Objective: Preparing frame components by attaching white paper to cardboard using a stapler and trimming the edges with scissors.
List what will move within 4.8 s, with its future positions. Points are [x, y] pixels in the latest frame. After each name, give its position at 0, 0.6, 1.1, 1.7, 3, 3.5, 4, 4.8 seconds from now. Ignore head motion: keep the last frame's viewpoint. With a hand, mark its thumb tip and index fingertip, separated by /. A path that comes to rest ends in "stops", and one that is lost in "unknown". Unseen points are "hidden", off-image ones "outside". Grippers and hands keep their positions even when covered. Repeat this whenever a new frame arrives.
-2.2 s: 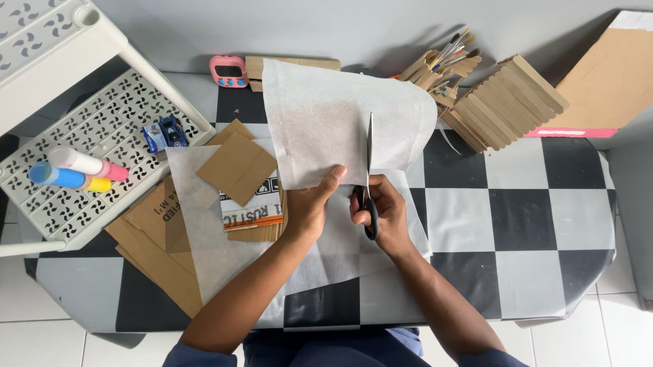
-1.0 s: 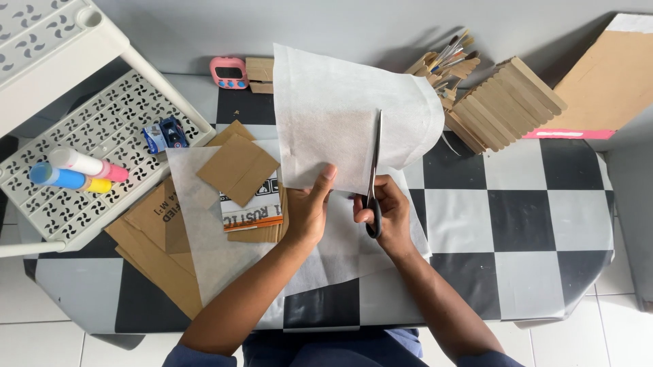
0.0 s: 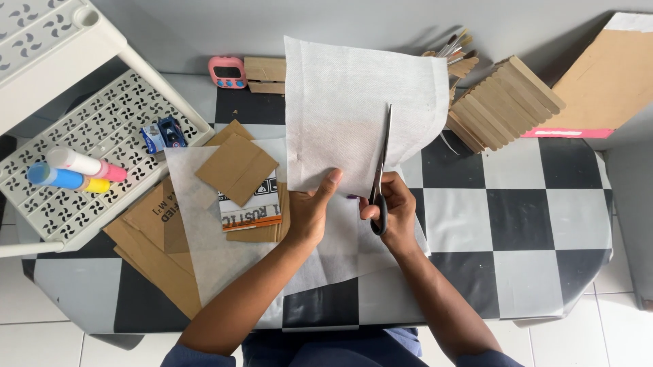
white paper-covered cardboard square: [335, 146] [309, 137] [310, 136] [319, 134] [321, 136] [327, 138] [330, 142] [339, 150]
black-handled scissors: [381, 181] [378, 191] [391, 203] [387, 202] [388, 196] [391, 195] stops
left hand: [333, 183]/[323, 167] [308, 160]/[292, 139] [311, 155]/[278, 121] [312, 156]/[284, 121] [315, 159]/[288, 124] [321, 164]/[295, 129] [321, 168]/[299, 134] [326, 174]/[306, 141]
right hand: [364, 213]/[368, 184] [383, 238]/[364, 195] [409, 248]/[378, 216] [404, 238]/[363, 211] [392, 238]/[369, 204] [391, 236]/[371, 202] stops

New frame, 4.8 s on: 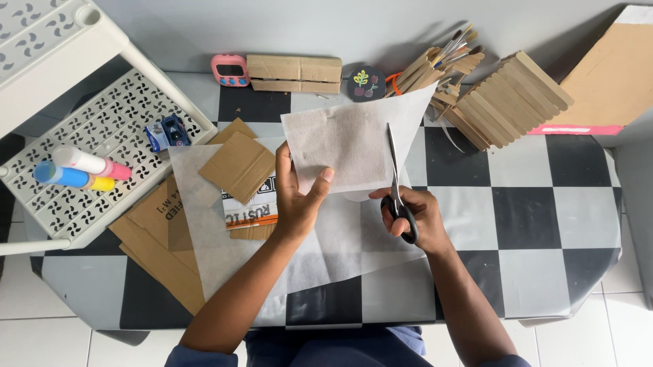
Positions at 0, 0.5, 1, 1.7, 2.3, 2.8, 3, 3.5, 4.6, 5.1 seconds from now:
white paper-covered cardboard square: [340, 148] [345, 152] [350, 156] [357, 163] [345, 150] [305, 117] [304, 123] [313, 120] [326, 129] [328, 130]
black-handled scissors: [396, 190] [398, 188] [403, 187] [410, 187] [416, 173] [472, 193] [471, 195] [455, 201] stops
small purple stapler: [362, 194] [362, 194] [362, 194] [362, 194] [362, 194] [362, 194] [362, 194] [362, 194] [363, 173] [366, 163]
white paper offcut: hidden hidden hidden hidden [384, 151] [384, 151] [384, 151] [384, 151] [374, 104] [372, 93]
left hand: [327, 172]/[307, 138] [332, 175]/[313, 142] [336, 178]/[318, 144] [344, 181]/[331, 147] [336, 169]/[316, 138] [308, 152]/[289, 136] [315, 154]/[290, 143] [317, 152]/[298, 132] [326, 157]/[308, 135] [332, 160]/[314, 136]
right hand: [396, 235]/[376, 198] [389, 232]/[380, 208] [395, 228]/[386, 208] [401, 230]/[386, 205] [387, 202]/[398, 172] [457, 215]/[483, 207] [455, 219]/[489, 212] [449, 201]/[450, 188] [360, 175]/[374, 173] [378, 173]/[375, 156]

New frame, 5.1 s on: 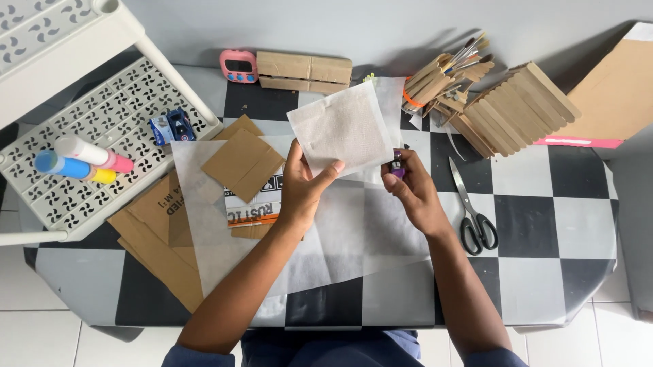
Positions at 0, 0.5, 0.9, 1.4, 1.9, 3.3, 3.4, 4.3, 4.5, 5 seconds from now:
white paper-covered cardboard square: [340, 131] [353, 140] [343, 134] [351, 142] [363, 147] [359, 146] [357, 147] [359, 160] [357, 160] [350, 156]
small purple stapler: [396, 167] [374, 185] [366, 183] [366, 189] [370, 186] [369, 185] [368, 186] [366, 199] stops
left hand: [342, 161]/[325, 136] [356, 166]/[339, 141] [347, 162]/[324, 134] [352, 168]/[331, 143] [362, 170]/[348, 152] [353, 174]/[350, 167] [350, 175]/[348, 168] [347, 186]/[345, 188] [344, 187]/[342, 186] [342, 182]/[342, 180]
right hand: [387, 175]/[384, 158] [370, 189]/[368, 181] [358, 199]/[373, 175] [362, 191]/[365, 175] [366, 188]/[372, 181] [363, 183]/[367, 177] [361, 183]/[365, 178] [359, 195]/[364, 190] stops

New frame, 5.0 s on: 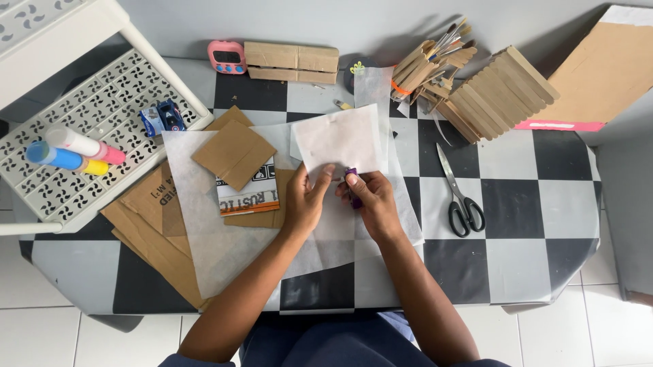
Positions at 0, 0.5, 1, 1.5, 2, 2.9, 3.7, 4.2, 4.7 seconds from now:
white paper-covered cardboard square: [338, 143] [351, 143] [331, 137] [336, 141] [343, 145] stops
small purple stapler: [353, 182] [394, 162] [369, 169] [359, 176] [361, 181] [361, 180] stops
left hand: [330, 168]/[331, 166] [330, 161]/[326, 160] [344, 172]/[337, 163] [342, 174]/[335, 161] [341, 177]/[338, 166] [344, 178]/[340, 167] [343, 174]/[341, 165] [342, 173]/[339, 167] [365, 185]/[350, 164]
right hand: [350, 176]/[349, 176] [372, 157]/[380, 152] [365, 167]/[363, 163] [356, 180]/[359, 171] [356, 185]/[362, 178] [355, 184]/[364, 178] [356, 182]/[360, 174] stops

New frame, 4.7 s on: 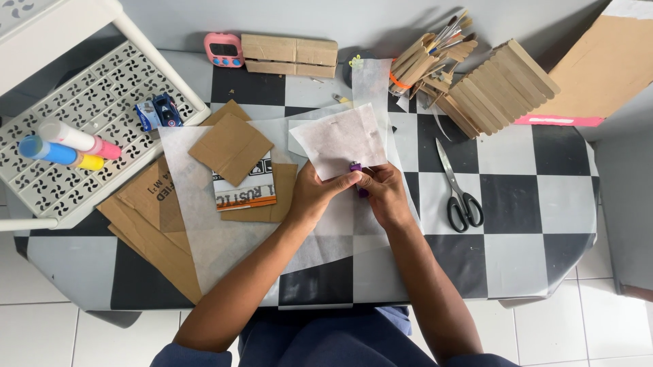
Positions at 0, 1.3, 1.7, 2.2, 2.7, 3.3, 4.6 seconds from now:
white paper-covered cardboard square: [341, 141] [338, 136] [338, 121] [331, 114] [349, 121] [353, 132] [353, 127]
small purple stapler: [357, 171] [384, 160] [375, 162] [361, 161] [355, 169] [353, 173] [352, 166]
left hand: [362, 180]/[348, 160] [325, 151]/[320, 149] [340, 159]/[333, 150] [341, 162]/[326, 135] [346, 165]/[334, 142] [347, 163]/[342, 158] [360, 176]/[347, 158]
right hand: [354, 177]/[357, 168] [364, 164]/[376, 155] [354, 165]/[367, 154] [360, 165]/[358, 151] [352, 171]/[353, 164] [349, 179]/[354, 165] [349, 171]/[352, 163]

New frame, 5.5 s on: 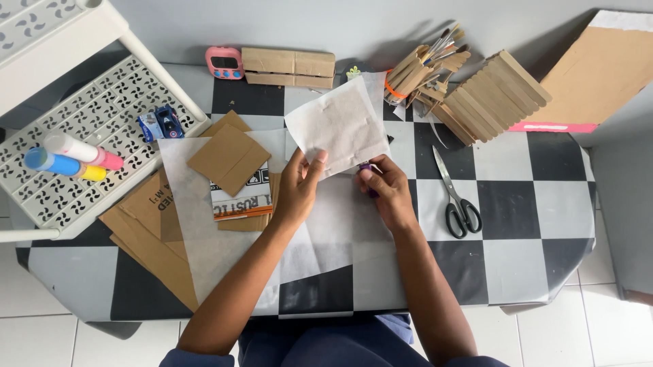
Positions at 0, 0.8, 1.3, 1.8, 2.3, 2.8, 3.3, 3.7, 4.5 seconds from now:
white paper-covered cardboard square: [338, 127] [341, 143] [325, 131] [333, 136] [332, 137] [332, 139] [333, 137] [330, 140] [327, 138]
small purple stapler: [367, 173] [386, 164] [353, 175] [364, 170] [370, 169] [369, 169] [368, 167] [357, 173] [358, 178]
left hand: [322, 156]/[327, 150] [354, 173]/[340, 168] [341, 159]/[332, 157] [343, 164]/[334, 156] [341, 164]/[333, 152] [341, 164]/[332, 154] [339, 162]/[329, 152] [345, 160]/[337, 149] [363, 164]/[356, 158]
right hand: [364, 171]/[364, 165] [372, 168]/[383, 153] [353, 175]/[351, 165] [362, 172]/[359, 162] [369, 169]/[366, 154] [369, 170]/[367, 155] [369, 168]/[364, 153] [361, 170]/[352, 159] [359, 167]/[353, 159]

